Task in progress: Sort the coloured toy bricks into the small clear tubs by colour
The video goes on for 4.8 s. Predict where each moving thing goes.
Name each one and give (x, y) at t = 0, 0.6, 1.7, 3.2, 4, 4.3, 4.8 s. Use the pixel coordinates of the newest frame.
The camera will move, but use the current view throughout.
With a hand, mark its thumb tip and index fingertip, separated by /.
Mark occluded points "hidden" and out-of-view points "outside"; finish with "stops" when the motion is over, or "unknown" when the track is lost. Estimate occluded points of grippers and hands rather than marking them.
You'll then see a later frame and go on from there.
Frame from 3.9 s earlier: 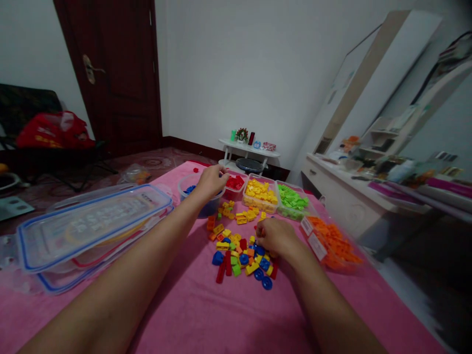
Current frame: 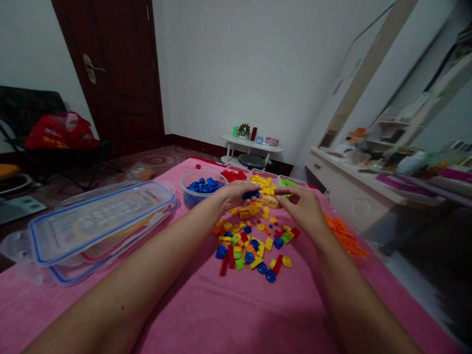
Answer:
left hand: (260, 187)/(261, 189) (237, 185)/(240, 182) (252, 225)/(258, 224) (265, 199)/(270, 204) (251, 174)/(248, 169) (255, 187)/(257, 186) (224, 291)/(250, 248)
right hand: (277, 196)/(273, 192) (299, 232)/(289, 225) (283, 235)/(278, 233) (270, 200)/(270, 189) (278, 198)/(276, 194) (270, 208)/(266, 206) (256, 263)/(248, 238)

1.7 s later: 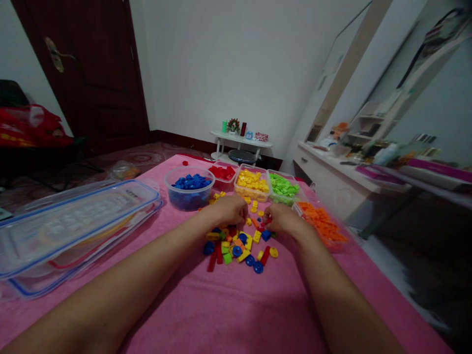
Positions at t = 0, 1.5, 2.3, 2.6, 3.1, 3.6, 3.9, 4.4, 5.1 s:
left hand: (241, 220)/(246, 218) (252, 193)/(258, 198) (239, 169)/(236, 164) (242, 182)/(244, 181) (211, 286)/(237, 242) (247, 217)/(247, 203) (247, 206)/(246, 208) (248, 240)/(252, 235) (247, 214)/(249, 214)
right hand: (270, 227)/(266, 225) (256, 194)/(257, 183) (265, 191)/(263, 188) (257, 201)/(253, 200) (244, 257)/(236, 232) (267, 215)/(264, 214) (269, 243)/(266, 233) (264, 227)/(261, 222) (266, 221)/(261, 217)

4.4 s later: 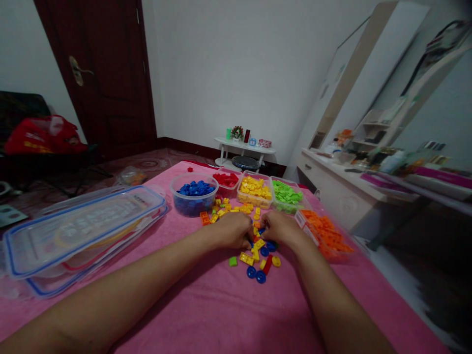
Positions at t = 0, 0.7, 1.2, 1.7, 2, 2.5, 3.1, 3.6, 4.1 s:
bunch of small blue bricks: hidden hidden (253, 211) (225, 185) hidden hidden hidden hidden hidden
left hand: (250, 247)/(254, 242) (249, 221)/(251, 221) (254, 206)/(256, 209) (228, 174)/(230, 178) (209, 176)/(208, 177) (260, 238)/(264, 235) (251, 242)/(257, 236) (235, 214)/(238, 213) (232, 216)/(236, 217)
right hand: (267, 235)/(264, 229) (269, 228)/(263, 225) (263, 206)/(260, 203) (265, 198)/(262, 197) (273, 202)/(270, 202) (284, 249)/(276, 238) (278, 231)/(278, 228) (254, 237)/(250, 236) (237, 262)/(230, 261)

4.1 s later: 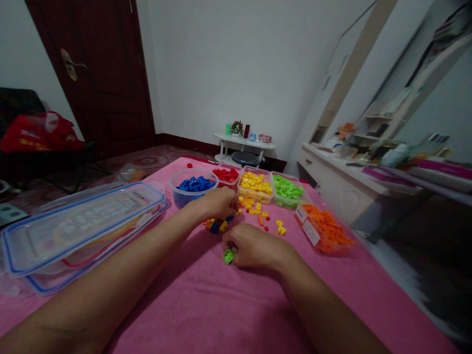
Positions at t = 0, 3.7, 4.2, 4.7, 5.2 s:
left hand: (232, 212)/(237, 213) (223, 216)/(225, 208) (244, 188)/(249, 199) (216, 173)/(216, 175) (214, 177)/(217, 175)
right hand: (238, 257)/(232, 256) (249, 225)/(248, 222) (244, 202)/(246, 203) (249, 206)/(249, 204) (237, 198)/(233, 195)

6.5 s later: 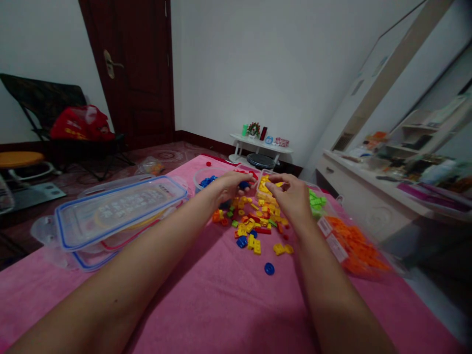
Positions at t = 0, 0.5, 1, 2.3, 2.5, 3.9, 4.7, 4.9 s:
bunch of blue bricks: (244, 185) (225, 183) hidden hidden hidden hidden hidden hidden
bunch of red bricks: hidden hidden (264, 199) (276, 200) (268, 197) hidden hidden hidden
left hand: (253, 177)/(256, 183) (228, 176)/(228, 175) (248, 187)/(250, 189) (265, 212)/(264, 214) (265, 200)/(268, 202) (268, 165)/(262, 166) (215, 237)/(220, 216) (217, 236)/(224, 214)
right hand: (269, 184)/(267, 181) (240, 215)/(231, 213) (261, 206)/(261, 206) (277, 207)/(287, 211) (270, 203)/(279, 208) (289, 195)/(286, 194) unknown

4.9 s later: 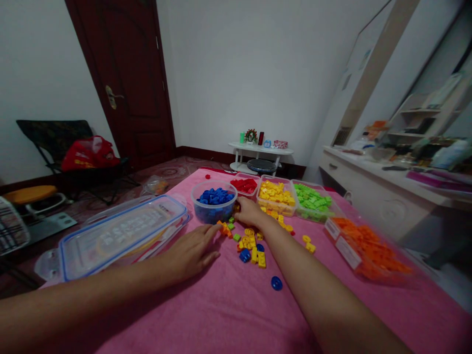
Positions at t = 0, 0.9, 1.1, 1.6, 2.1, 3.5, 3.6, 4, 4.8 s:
left hand: (217, 252)/(223, 228) (258, 240)/(279, 228) (260, 235)/(274, 225) (267, 226)/(270, 212) (260, 189)/(262, 186) (256, 220)/(258, 214) (257, 225)/(259, 222) (250, 231)/(254, 227) (259, 238)/(267, 239)
right hand: (235, 215)/(231, 203) (279, 223)/(272, 218) (280, 219)/(276, 213) (274, 211)/(273, 208) (283, 205)/(279, 201) (282, 211)/(280, 217) (281, 211)/(285, 221) (283, 236)/(279, 229) (274, 237)/(274, 231)

